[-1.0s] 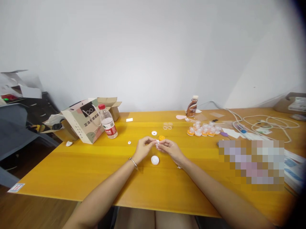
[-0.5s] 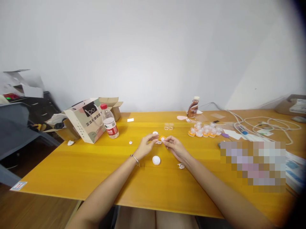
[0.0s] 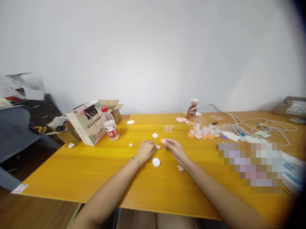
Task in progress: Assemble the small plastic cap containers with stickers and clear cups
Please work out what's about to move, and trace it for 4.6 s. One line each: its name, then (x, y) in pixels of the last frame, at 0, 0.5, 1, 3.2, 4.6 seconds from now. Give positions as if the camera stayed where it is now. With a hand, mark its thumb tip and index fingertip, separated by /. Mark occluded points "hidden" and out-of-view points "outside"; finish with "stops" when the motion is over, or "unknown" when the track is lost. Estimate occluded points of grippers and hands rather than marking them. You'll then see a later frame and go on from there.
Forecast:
white round plastic cap: (156, 162) (156, 162) (156, 162) (156, 161) (160, 150)
small printed sticker: (164, 141) (158, 144) (157, 144) (156, 157) (158, 147)
left hand: (155, 147)/(155, 149) (157, 144)/(157, 146) (157, 144)/(156, 144) (157, 159)/(157, 158) (161, 129)/(160, 126)
right hand: (164, 143)/(164, 141) (160, 146)/(161, 144) (160, 145)/(160, 143) (157, 167)/(156, 160) (160, 154)/(158, 148)

